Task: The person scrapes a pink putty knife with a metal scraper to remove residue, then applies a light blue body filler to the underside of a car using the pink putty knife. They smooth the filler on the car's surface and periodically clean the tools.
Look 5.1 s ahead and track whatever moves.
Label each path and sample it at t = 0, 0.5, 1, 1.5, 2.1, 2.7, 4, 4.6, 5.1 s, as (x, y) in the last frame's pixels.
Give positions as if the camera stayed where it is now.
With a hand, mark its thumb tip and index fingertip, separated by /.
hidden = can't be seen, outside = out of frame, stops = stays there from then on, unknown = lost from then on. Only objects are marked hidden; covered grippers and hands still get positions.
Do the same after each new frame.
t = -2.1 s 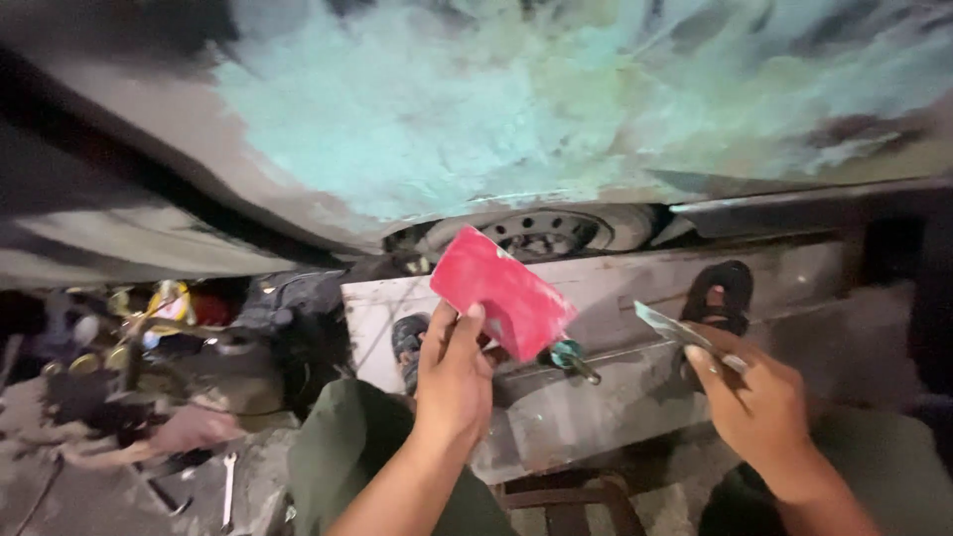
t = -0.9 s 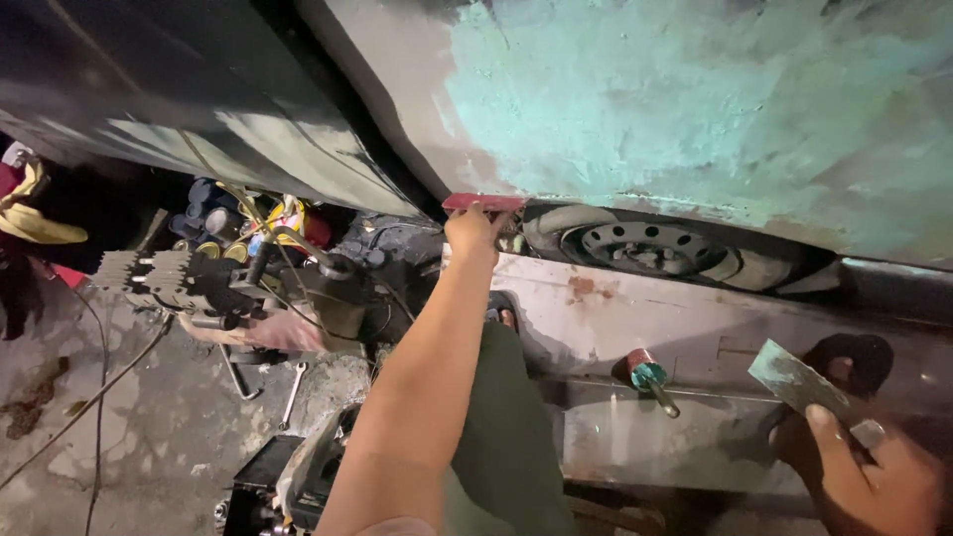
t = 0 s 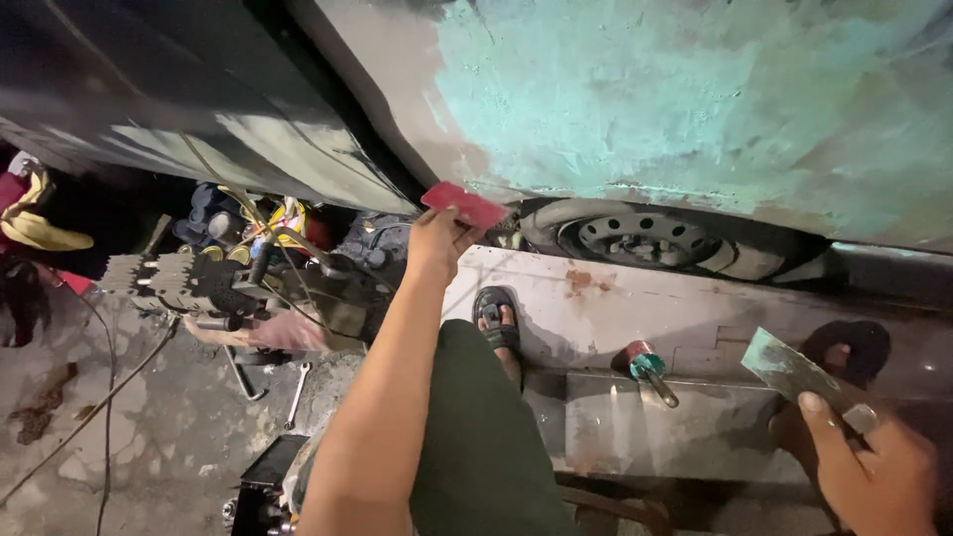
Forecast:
pink plastic putty spreader: (465, 207) (469, 195) (450, 193) (474, 199) (474, 237) (445, 177) (730, 397) (726, 383) (709, 358)
wide metal scraper: (801, 378) (782, 378) (783, 380) (786, 374) (770, 375) (751, 380) (829, 435) (783, 378) (812, 378)
left hand: (455, 210)/(458, 206) (467, 199)/(462, 193) (435, 226)/(445, 189) (464, 220)/(480, 193) (470, 244)/(472, 248) (441, 180)/(438, 173) (697, 387)/(707, 407) (683, 372)/(709, 364) (688, 392)/(645, 408)
right hand: (813, 405)/(825, 414) (790, 401)/(800, 412) (800, 403)/(796, 394) (801, 399)/(823, 439) (781, 393)/(781, 389) (766, 408)/(773, 392) (845, 464)/(845, 429) (824, 444)/(782, 401) (837, 406)/(829, 400)

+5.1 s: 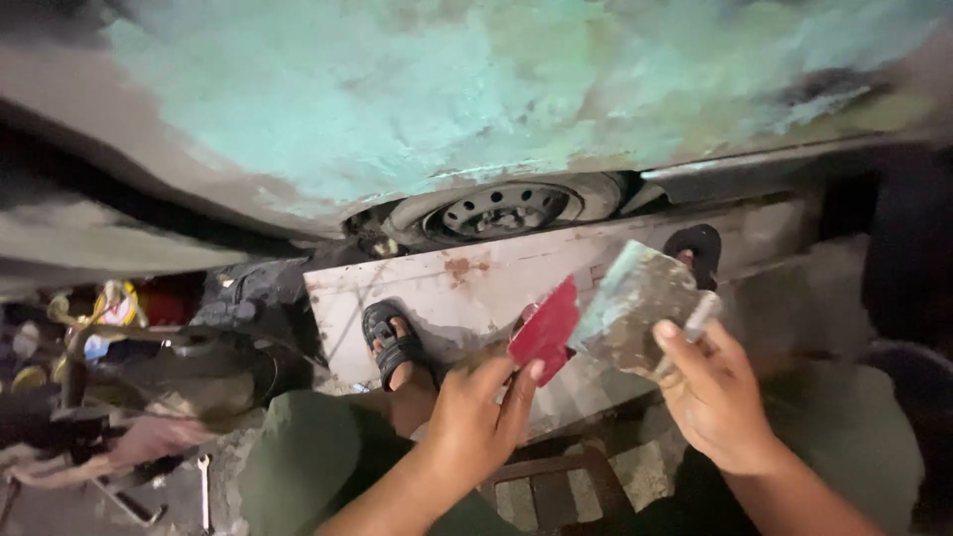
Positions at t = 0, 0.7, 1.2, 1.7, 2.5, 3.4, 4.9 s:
pink plastic putty spreader: (545, 331) (596, 353) (581, 368) (579, 362) (611, 426) (600, 430) (582, 409)
wide metal scraper: (640, 310) (658, 316) (697, 306) (719, 317) (675, 344) (674, 369) (667, 400)
left hand: (534, 372)/(505, 401) (569, 395)/(587, 348) (532, 406)/(558, 380) (524, 369)/(590, 365) (587, 441)/(610, 435) (574, 443)/(598, 432) (560, 412)/(581, 403)
right hand: (664, 329)/(657, 324) (672, 328)/(687, 342) (714, 328)/(692, 298) (746, 312)/(743, 280) (694, 321)/(701, 285) (690, 343)/(696, 325) (684, 374)/(692, 359)

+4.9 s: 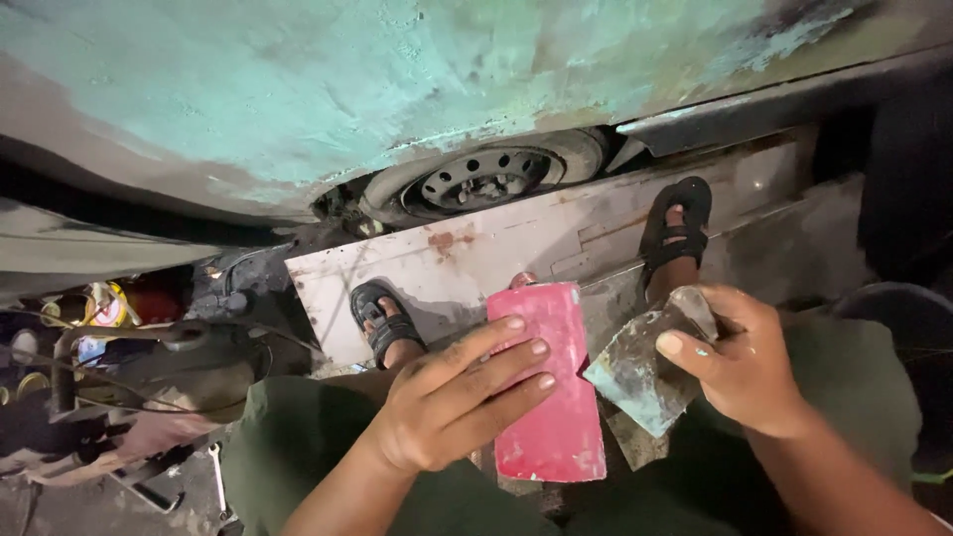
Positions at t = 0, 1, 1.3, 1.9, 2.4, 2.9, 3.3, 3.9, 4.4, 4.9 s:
pink plastic putty spreader: (545, 383) (568, 366) (575, 369) (562, 376) (554, 404) (573, 411) (570, 404) (544, 363) (565, 384) (558, 373)
wide metal scraper: (649, 362) (632, 326) (636, 331) (644, 318) (651, 338) (660, 322) (649, 327) (653, 394) (651, 313) (652, 314)
left hand: (523, 386)/(544, 377) (541, 378)/(569, 346) (552, 391)/(576, 341) (557, 386)/(573, 349) (538, 389)/(568, 368) (546, 403)/(589, 393) (559, 406)/(585, 388) (524, 350)/(543, 333) (539, 366)/(567, 345) (530, 374)/(565, 339)
right hand: (665, 334)/(674, 318) (659, 295)/(639, 284) (666, 299)/(654, 281) (669, 279)/(663, 260) (669, 304)/(661, 270) (680, 287)/(681, 257) (663, 301)/(667, 267) (672, 371)/(679, 328) (681, 283)/(687, 258) (682, 279)/(676, 262)

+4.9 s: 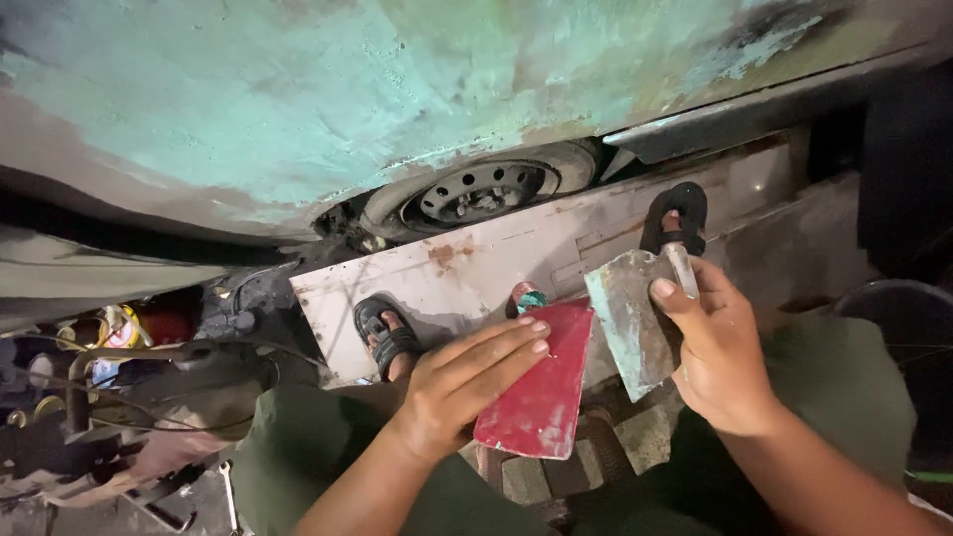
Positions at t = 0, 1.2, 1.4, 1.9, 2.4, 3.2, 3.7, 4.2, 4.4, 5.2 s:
pink plastic putty spreader: (536, 378) (539, 372) (521, 358) (520, 331) (534, 376) (507, 331) (509, 339) (464, 291) (479, 293) (475, 285)
wide metal scraper: (637, 319) (635, 333) (642, 323) (664, 302) (638, 316) (604, 394) (599, 366) (626, 324) (608, 286) (559, 290)
left hand: (509, 381)/(543, 346) (529, 387)/(547, 337) (537, 363)/(531, 328) (506, 340)/(517, 337) (531, 381)/(538, 335) (495, 331)/(499, 319) (500, 337)/(505, 323) (453, 303)/(463, 273) (473, 309)/(483, 281) (484, 319)/(486, 290)
right hand: (663, 284)/(659, 267) (656, 294)/(647, 274) (665, 287)/(655, 273) (695, 278)/(694, 254) (654, 295)/(660, 264) (613, 390)/(610, 361) (613, 353)/(615, 325) (665, 322)/(659, 274) (637, 308)/(637, 284) (570, 332)/(587, 309)

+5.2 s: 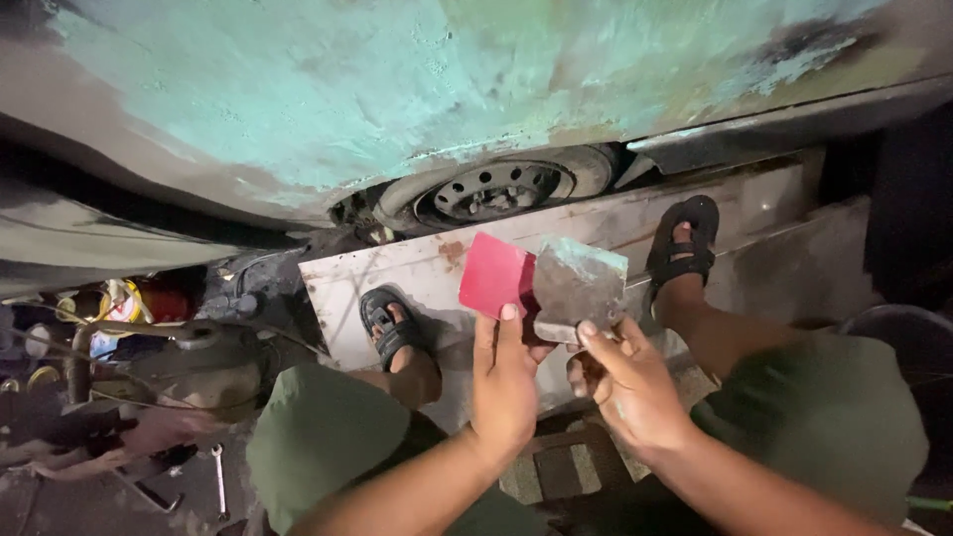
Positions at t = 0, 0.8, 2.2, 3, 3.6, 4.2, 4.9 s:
pink plastic putty spreader: (499, 278) (347, 213) (389, 207) (394, 211) stops
wide metal scraper: (578, 290) (414, 222) (454, 230) (463, 237) (467, 239) stops
left hand: (507, 312)/(507, 284) (396, 248)/(381, 242) (430, 251)/(409, 226) (434, 254)/(413, 227) (438, 251)/(409, 226) (439, 261)/(416, 240) (439, 259)/(418, 238)
right hand: (588, 332)/(602, 312) (578, 331)/(583, 315) (555, 330)/(551, 320) (547, 322)/(549, 316) (548, 323)/(548, 316) (552, 317)/(553, 312) (557, 312)/(550, 314)

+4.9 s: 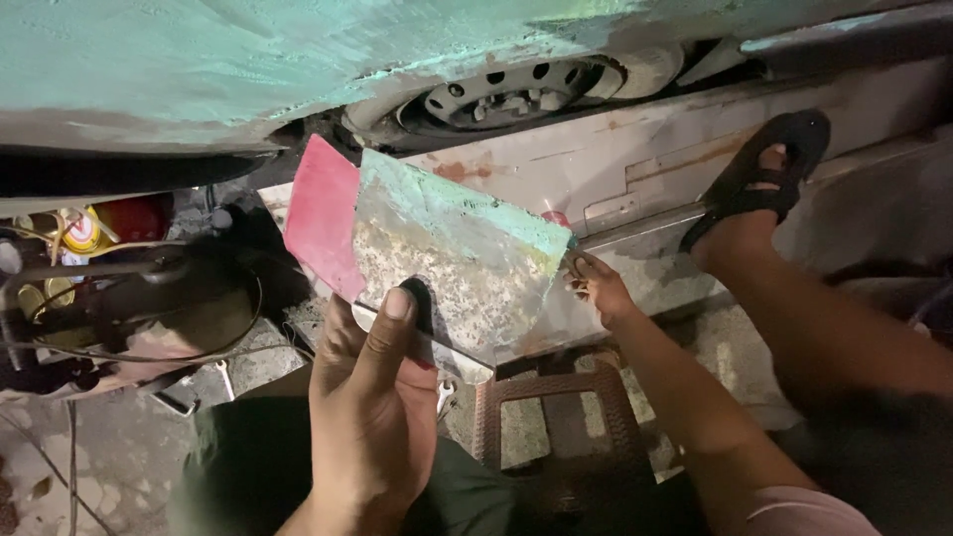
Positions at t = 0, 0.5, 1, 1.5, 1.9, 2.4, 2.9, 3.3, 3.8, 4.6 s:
pink plastic putty spreader: (328, 217) (321, 214) (330, 210) (358, 205) (367, 238) (448, 331) (502, 335) (503, 342) (500, 305) (487, 316)
wide metal scraper: (456, 259) (446, 250) (451, 243) (460, 240) (477, 268) (543, 380) (587, 405) (588, 417) (580, 368) (572, 379)
narrow putty knife with handle: (573, 262) (577, 259) (585, 258) (594, 262) (665, 223) (777, 294) (704, 355) (713, 357) (699, 347) (704, 347)
left hand: (400, 301)/(368, 246) (390, 296)/(365, 242) (398, 286)/(379, 236) (384, 286)/(379, 259) (416, 302)/(413, 261) (465, 402)/(475, 311) (497, 394)/(517, 344) (497, 407)/(515, 335) (484, 386)/(461, 310) (481, 375)/(485, 332)
right hand: (579, 259)/(570, 255) (591, 268)/(586, 258) (598, 266)/(593, 258) (617, 262)/(612, 255) (689, 215)/(676, 213) (830, 341)/(807, 282) (778, 396)/(758, 342) (780, 410)/(756, 343) (756, 396)/(750, 336) (740, 398)/(723, 333)

